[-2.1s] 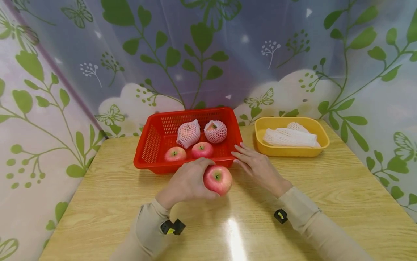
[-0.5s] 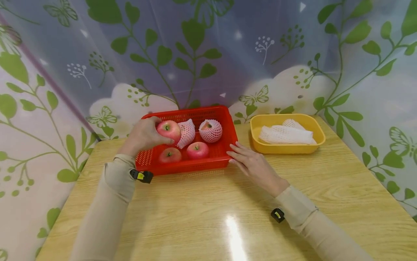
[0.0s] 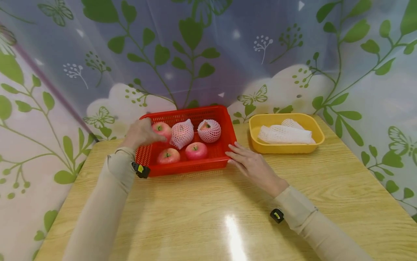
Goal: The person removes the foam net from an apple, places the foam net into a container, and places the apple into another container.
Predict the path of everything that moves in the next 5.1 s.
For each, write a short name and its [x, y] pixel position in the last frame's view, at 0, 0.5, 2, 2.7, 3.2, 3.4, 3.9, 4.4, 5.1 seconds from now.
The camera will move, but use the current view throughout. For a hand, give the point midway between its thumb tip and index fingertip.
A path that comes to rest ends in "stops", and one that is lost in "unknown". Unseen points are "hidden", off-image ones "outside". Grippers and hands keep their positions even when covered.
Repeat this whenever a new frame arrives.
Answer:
red apple: [161, 133] [160, 137] [162, 143] [166, 143] stops
left hand: [163, 135] [162, 139] [163, 144] [164, 126] [177, 127] [181, 128] [187, 130] stops

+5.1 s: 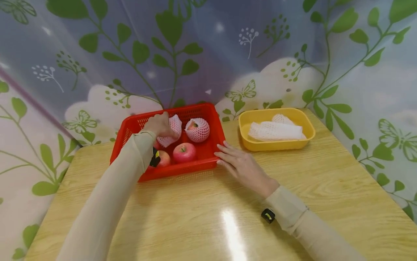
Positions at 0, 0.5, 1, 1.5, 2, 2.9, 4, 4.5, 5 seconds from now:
red apple: [170, 129] [171, 125] [180, 121] [195, 135] [208, 157] [225, 204] [220, 206] [216, 207] [216, 206]
white foam net: [171, 130] [173, 127] [180, 122] [195, 136] [209, 157] [226, 204] [221, 207] [216, 208] [215, 207]
left hand: [176, 129] [176, 128] [183, 123] [196, 135] [210, 156] [224, 200] [219, 198] [209, 202] [207, 207]
right hand: [216, 157] [216, 156] [216, 156] [217, 156] [220, 157] [217, 156] [222, 178] [212, 199] [215, 201]

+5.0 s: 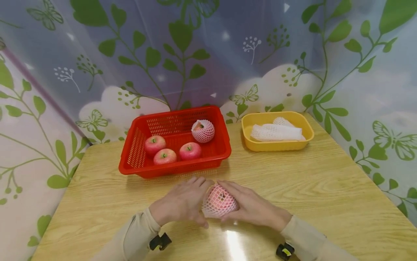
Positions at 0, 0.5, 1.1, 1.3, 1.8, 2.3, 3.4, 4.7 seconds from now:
left hand: [212, 201] [211, 201] [213, 199] [213, 198] [213, 196] [212, 195] [212, 195] [209, 193]
right hand: [219, 195] [223, 196] [227, 193] [227, 192] [230, 191] [232, 196] [234, 199] [223, 194]

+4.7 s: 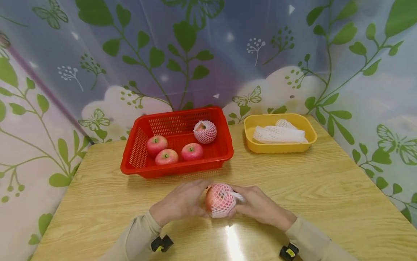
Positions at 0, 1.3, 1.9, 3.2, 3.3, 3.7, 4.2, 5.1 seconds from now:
white foam net: [224, 200] [224, 201] [224, 201] [241, 190] [245, 184] [259, 163] [275, 130] [278, 132]
right hand: [225, 195] [229, 200] [227, 200] [244, 185] [248, 182] [263, 164] [285, 134] [280, 140]

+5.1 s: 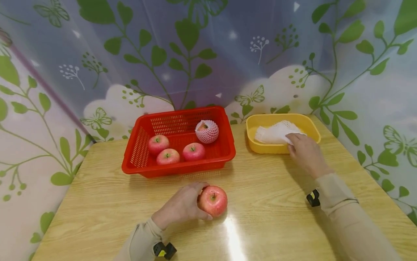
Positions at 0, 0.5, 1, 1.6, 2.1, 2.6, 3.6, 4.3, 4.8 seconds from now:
red apple: [213, 201] [213, 200] [213, 201] [213, 201] [213, 201] [214, 201] [199, 166] [185, 135] [182, 132]
left hand: [211, 197] [211, 198] [211, 197] [211, 198] [212, 197] [214, 197] [200, 164] [187, 135] [183, 130]
right hand: [284, 140] [276, 144] [276, 139] [231, 156] [226, 162] stops

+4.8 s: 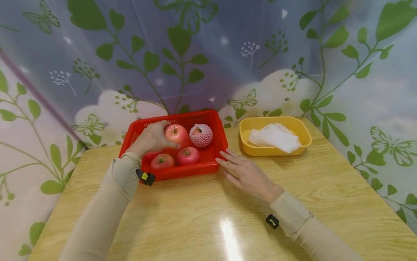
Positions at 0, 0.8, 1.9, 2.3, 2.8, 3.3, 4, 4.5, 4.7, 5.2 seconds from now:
left hand: [177, 134] [175, 139] [177, 141] [177, 138] [177, 138] [183, 130] [205, 132] stops

